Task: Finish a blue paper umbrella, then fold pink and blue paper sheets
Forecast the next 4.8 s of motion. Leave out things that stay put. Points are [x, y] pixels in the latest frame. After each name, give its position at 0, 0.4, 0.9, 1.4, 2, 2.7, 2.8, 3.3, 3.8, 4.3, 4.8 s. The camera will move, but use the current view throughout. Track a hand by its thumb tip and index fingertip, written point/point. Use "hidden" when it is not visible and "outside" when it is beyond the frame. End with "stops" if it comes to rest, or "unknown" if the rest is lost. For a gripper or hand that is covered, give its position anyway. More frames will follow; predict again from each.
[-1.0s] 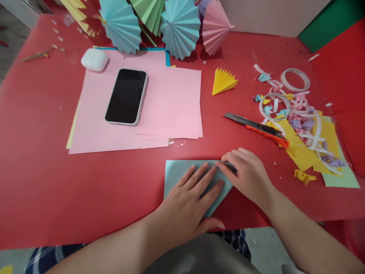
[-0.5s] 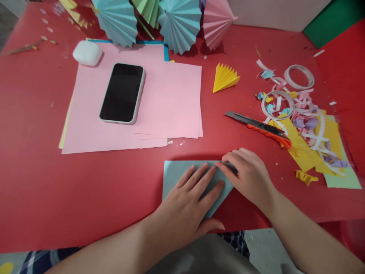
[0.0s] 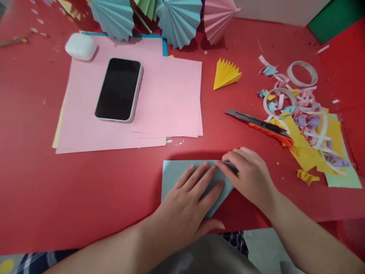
right hand: [218, 162]/[225, 166] [219, 163]/[225, 167] [219, 163]/[225, 167] [219, 164]/[225, 168] [229, 164]/[231, 160] [234, 169]/[235, 158] [234, 168]/[235, 159] [238, 166]/[235, 158] [241, 165]/[236, 158] [240, 163]/[241, 153] [243, 163]/[246, 151]

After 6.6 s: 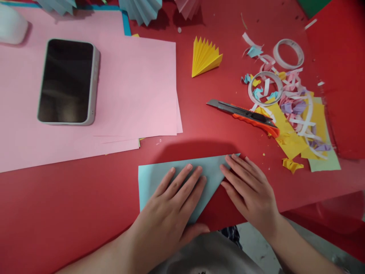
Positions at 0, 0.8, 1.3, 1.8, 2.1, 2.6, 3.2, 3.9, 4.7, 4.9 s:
right hand: [226, 182]/[220, 167] [224, 184]/[220, 168] [224, 184]/[221, 168] [224, 184]/[220, 168] [225, 184]/[220, 168] [221, 198]/[211, 183] [242, 170]/[241, 149] [226, 187]/[220, 169] [210, 204]/[205, 176] unknown

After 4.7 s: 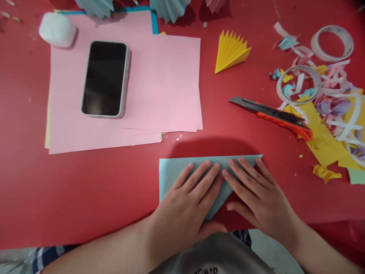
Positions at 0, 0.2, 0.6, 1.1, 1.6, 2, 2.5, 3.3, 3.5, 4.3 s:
left hand: [227, 235]/[225, 179] [227, 238]/[224, 179] [228, 248]/[225, 179] [229, 254]/[225, 179] [230, 252]/[224, 180] stops

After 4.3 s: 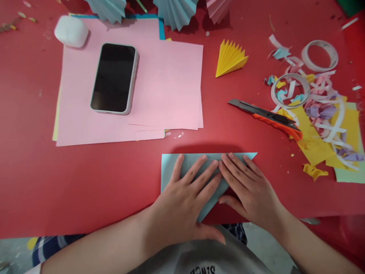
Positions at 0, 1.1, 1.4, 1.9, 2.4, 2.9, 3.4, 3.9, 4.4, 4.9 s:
right hand: [217, 196]/[218, 165] [227, 161]/[225, 148] [226, 161]/[227, 151] [225, 160]/[229, 154] [230, 160]/[227, 153] [233, 160]/[226, 155] [227, 156]/[231, 158] stops

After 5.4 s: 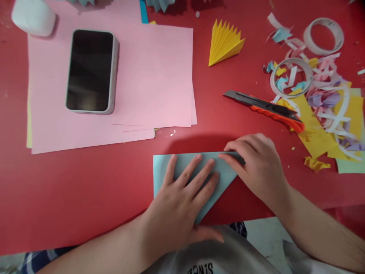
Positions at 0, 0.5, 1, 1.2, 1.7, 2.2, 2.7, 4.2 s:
left hand: [224, 245]/[218, 177] [224, 240]/[218, 177] [222, 238]/[215, 176] [222, 237]/[216, 177] [220, 241]/[218, 177] [223, 243]/[219, 177] [223, 241]/[219, 178] [221, 241]/[219, 177]
right hand: [224, 154]/[227, 152] [233, 190]/[224, 176] [262, 163]/[262, 146] [237, 186]/[235, 162] [229, 190]/[226, 167] [229, 189]/[225, 168] [230, 189]/[227, 167] [226, 193]/[226, 164]

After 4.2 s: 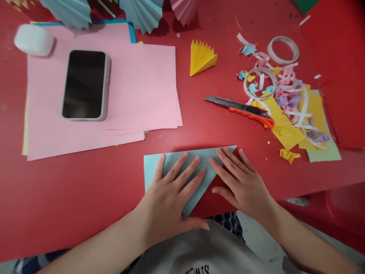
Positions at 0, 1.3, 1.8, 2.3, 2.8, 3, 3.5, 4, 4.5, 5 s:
left hand: [208, 230]/[205, 172] [210, 239]/[205, 171] [208, 232]/[205, 172] [207, 227]/[204, 172] [209, 228]/[203, 172] [211, 229]/[203, 172] [207, 226]/[203, 172] [203, 227]/[201, 173] [205, 225]/[203, 175] [209, 229]/[205, 173]

